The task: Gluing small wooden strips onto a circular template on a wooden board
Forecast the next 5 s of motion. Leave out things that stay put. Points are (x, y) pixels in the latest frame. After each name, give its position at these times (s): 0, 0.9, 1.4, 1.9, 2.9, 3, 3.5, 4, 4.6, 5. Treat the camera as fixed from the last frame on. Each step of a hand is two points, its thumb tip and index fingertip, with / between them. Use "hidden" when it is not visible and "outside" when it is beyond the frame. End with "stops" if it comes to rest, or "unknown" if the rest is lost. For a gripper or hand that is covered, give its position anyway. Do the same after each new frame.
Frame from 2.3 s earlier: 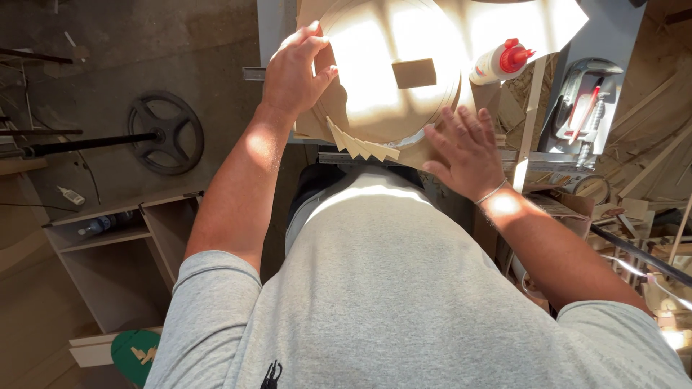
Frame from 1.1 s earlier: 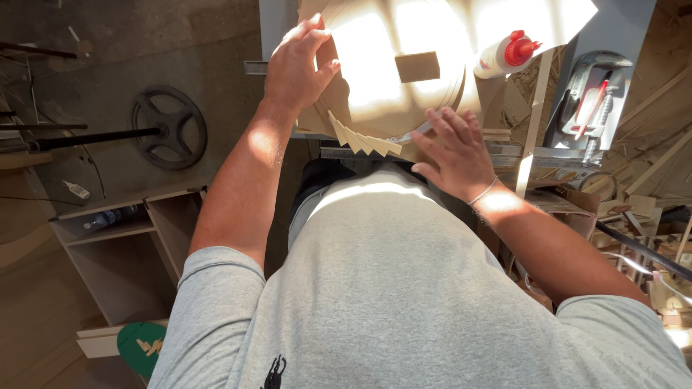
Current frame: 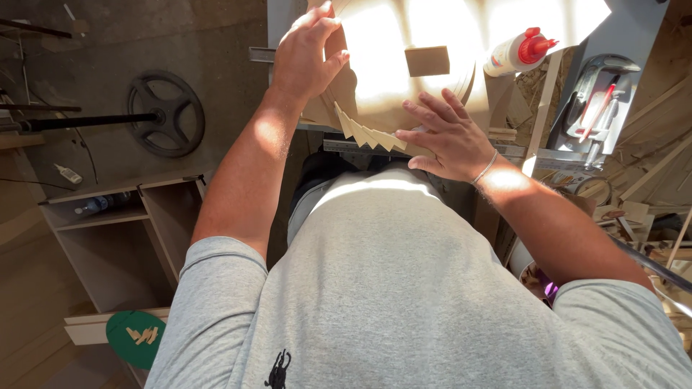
right hand: (409, 163)/(399, 136) (427, 160)/(431, 118) (442, 143)/(453, 102) (444, 133)/(458, 92) (428, 150)/(437, 117) (433, 140)/(444, 107) (426, 153)/(435, 115) (429, 151)/(440, 114) (422, 157)/(435, 121) (414, 158)/(438, 130)

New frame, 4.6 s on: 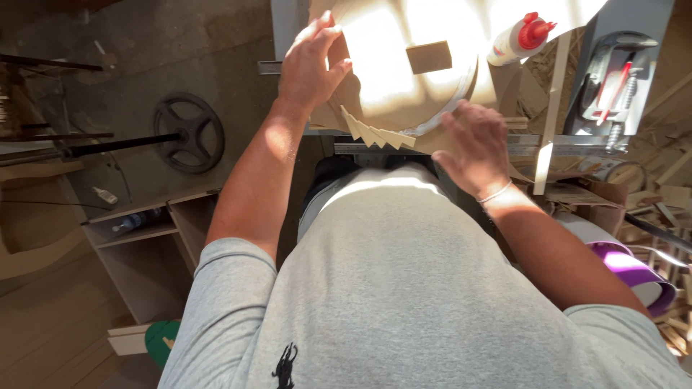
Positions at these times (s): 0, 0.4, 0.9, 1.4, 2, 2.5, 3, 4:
left hand: (348, 64)/(338, 34) (343, 61)/(336, 34) (356, 135)/(374, 96) (354, 122)/(368, 98) (343, 127)/(346, 106) (348, 133)/(352, 112) stops
right hand: (433, 154)/(444, 118) (425, 156)/(447, 127) (404, 153)/(440, 133) (402, 158)/(433, 136) (372, 146)/(384, 116) (369, 144)/(382, 112) (368, 144)/(378, 111) (417, 146)/(419, 123)

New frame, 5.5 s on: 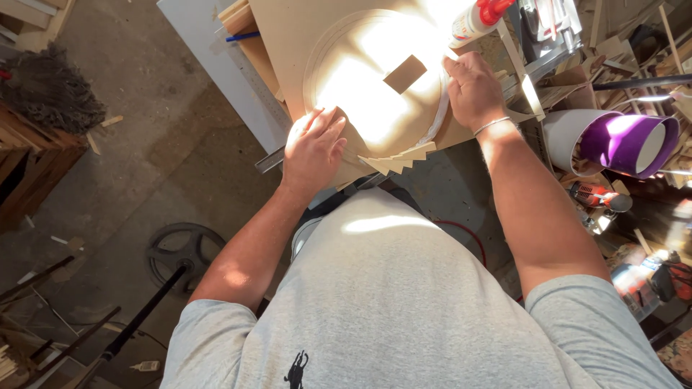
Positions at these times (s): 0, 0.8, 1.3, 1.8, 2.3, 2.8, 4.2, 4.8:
small rectangular wooden piece: (404, 75) (404, 75) (419, 104) (435, 134) (439, 135) (433, 139) stops
left hand: (340, 139)/(342, 121) (376, 115)/(365, 96) (423, 104)/(414, 108) (424, 129)/(420, 141) (431, 137)/(429, 141) (420, 127)/(418, 128) (418, 130)/(415, 134) (419, 148)/(407, 141)
right hand: (453, 75)/(442, 60) (474, 124)/(479, 129) (463, 138)/(479, 124) (444, 134)/(447, 121) (446, 136)/(449, 126) (441, 139)/(444, 130) (447, 137)/(444, 127) (448, 138)/(444, 128)

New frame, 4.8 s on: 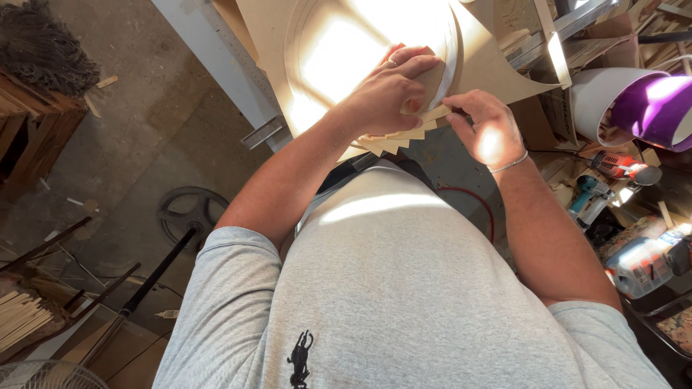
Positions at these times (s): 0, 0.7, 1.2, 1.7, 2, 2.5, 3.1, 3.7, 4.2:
left hand: (416, 125)/(403, 117) (408, 110)/(407, 112) (410, 108)/(404, 111) (411, 111)/(406, 112) (410, 111)/(404, 112) (410, 111)/(403, 111) (401, 136)/(401, 118) (381, 162)/(388, 134) (382, 163)/(387, 135)
right hand: (451, 114)/(446, 103) (436, 123)/(425, 124) (434, 123)/(421, 122) (433, 123)/(421, 122) (429, 120)/(421, 122) stops

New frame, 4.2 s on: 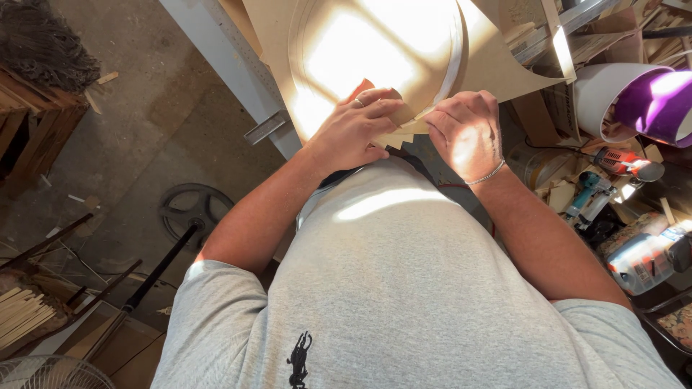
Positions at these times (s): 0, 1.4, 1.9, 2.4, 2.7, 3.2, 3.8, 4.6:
left hand: (386, 159)/(392, 131) (322, 101)/(311, 117) (360, 150)/(350, 126) (380, 153)/(375, 129) (382, 151)/(376, 133) (381, 150)/(369, 132) (381, 150)/(368, 134) (352, 148)/(341, 117)
right hand: (431, 118)/(428, 120) (456, 125)/(463, 126) (427, 132)/(439, 107) (407, 144)/(408, 125) (409, 142)/(409, 126) (408, 141)/(408, 125) (407, 141)/(408, 126) (418, 131)/(425, 123)

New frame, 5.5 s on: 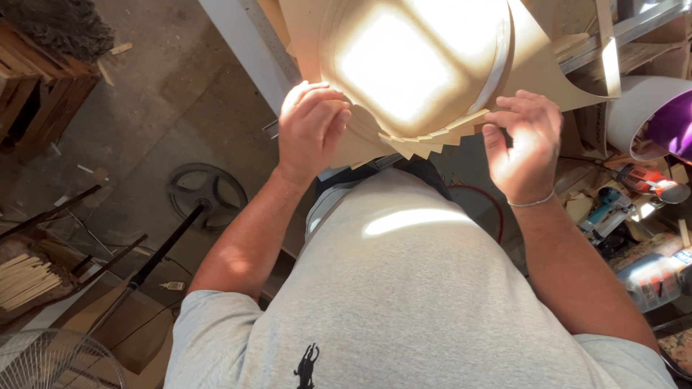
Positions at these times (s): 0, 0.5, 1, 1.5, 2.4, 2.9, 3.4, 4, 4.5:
left hand: (353, 115)/(351, 112) (383, 167)/(375, 145) (387, 163)/(379, 146) (385, 165)/(376, 155) (387, 170)/(373, 140) (410, 170)/(390, 149) (415, 163)/(405, 141) (414, 162)/(409, 141) (428, 161)/(429, 134)
right hand: (486, 123)/(488, 120) (472, 139)/(477, 136) (475, 143)/(478, 142) (492, 144)/(495, 143) (506, 144)/(508, 145) (508, 142)/(511, 140) (505, 145)/(509, 142) (499, 147)/(505, 141) (453, 146)/(464, 124)

